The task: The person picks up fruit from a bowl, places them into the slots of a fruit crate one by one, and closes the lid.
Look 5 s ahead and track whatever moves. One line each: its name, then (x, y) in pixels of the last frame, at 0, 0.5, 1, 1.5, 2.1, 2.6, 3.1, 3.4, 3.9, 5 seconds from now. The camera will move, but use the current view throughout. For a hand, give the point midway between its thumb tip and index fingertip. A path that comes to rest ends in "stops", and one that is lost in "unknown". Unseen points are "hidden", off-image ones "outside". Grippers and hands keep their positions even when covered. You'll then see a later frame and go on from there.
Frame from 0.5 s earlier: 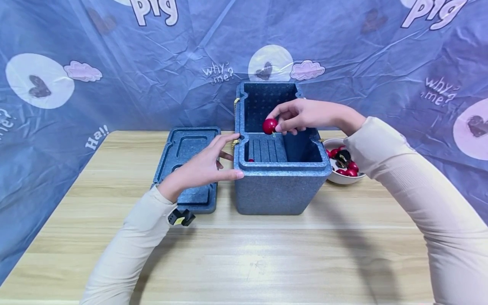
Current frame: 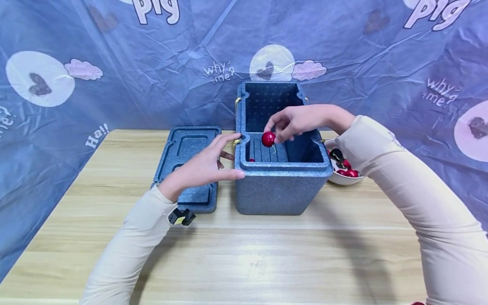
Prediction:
red cherry: (268, 139) (267, 149) (264, 153) stops
right hand: (276, 139) (275, 148) (275, 143) (284, 128) (313, 105) (338, 115) (337, 143) (334, 152) (335, 160) (334, 160)

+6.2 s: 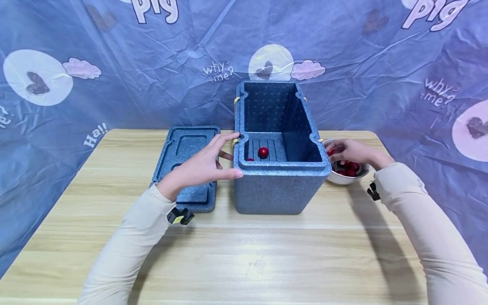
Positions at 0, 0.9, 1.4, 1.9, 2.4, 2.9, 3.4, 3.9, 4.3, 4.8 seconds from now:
red cherry: (333, 151) (336, 124) (329, 108) (307, 105) (284, 112) (272, 125) (266, 136) hidden hidden hidden
right hand: (334, 157) (346, 121) (340, 105) (315, 102) (292, 108) (280, 123) (274, 134) (274, 138) (276, 133) (300, 110)

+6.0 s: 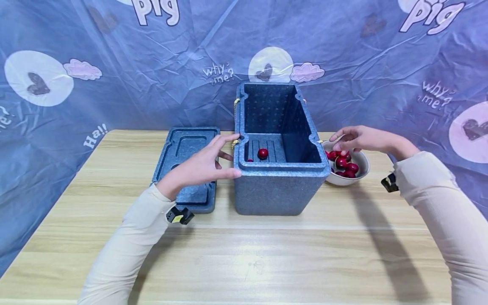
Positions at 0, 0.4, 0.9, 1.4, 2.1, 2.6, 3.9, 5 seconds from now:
red cherry: (339, 174) hidden hidden hidden (336, 168) (336, 168) (335, 149) (320, 106)
right hand: (341, 144) (339, 159) (337, 167) (337, 170) (338, 171) (337, 171) (346, 148) (331, 107)

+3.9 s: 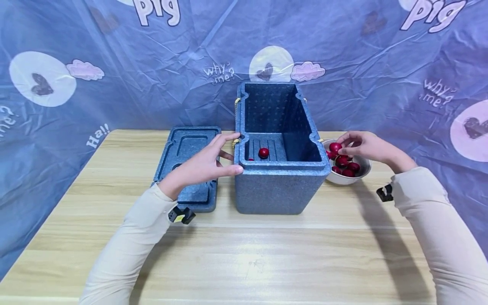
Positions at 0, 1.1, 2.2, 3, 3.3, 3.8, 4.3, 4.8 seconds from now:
red cherry: (335, 148) (320, 106) (271, 119) (265, 138) (266, 142) hidden hidden hidden
right hand: (347, 147) (331, 106) (281, 118) (274, 137) (275, 141) (277, 136) (298, 112) (340, 100)

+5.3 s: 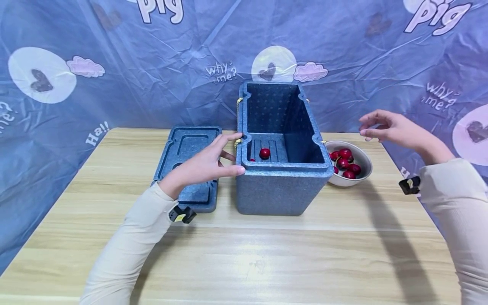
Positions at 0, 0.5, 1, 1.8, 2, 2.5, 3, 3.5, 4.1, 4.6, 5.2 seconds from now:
red cherry: (335, 170) (335, 170) (335, 170) (336, 169) (335, 168) (336, 163) (341, 148) (342, 130) (331, 111) (313, 104) (286, 119)
right hand: (369, 127) (358, 148) (344, 163) (339, 171) (339, 170) (340, 164) (350, 147) (351, 129) (339, 109) (320, 102) (293, 116)

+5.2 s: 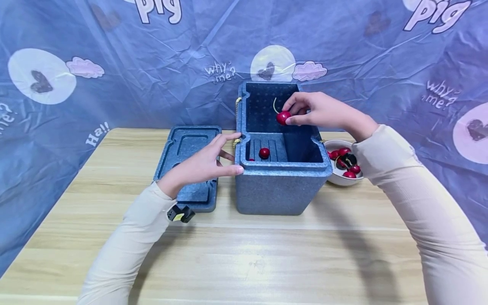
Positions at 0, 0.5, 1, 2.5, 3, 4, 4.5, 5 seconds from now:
red cherry: (284, 118) (273, 129) (269, 140) hidden hidden hidden hidden hidden
right hand: (291, 115) (280, 128) (276, 138) (325, 103) (350, 109) (338, 146) (336, 153) (334, 157)

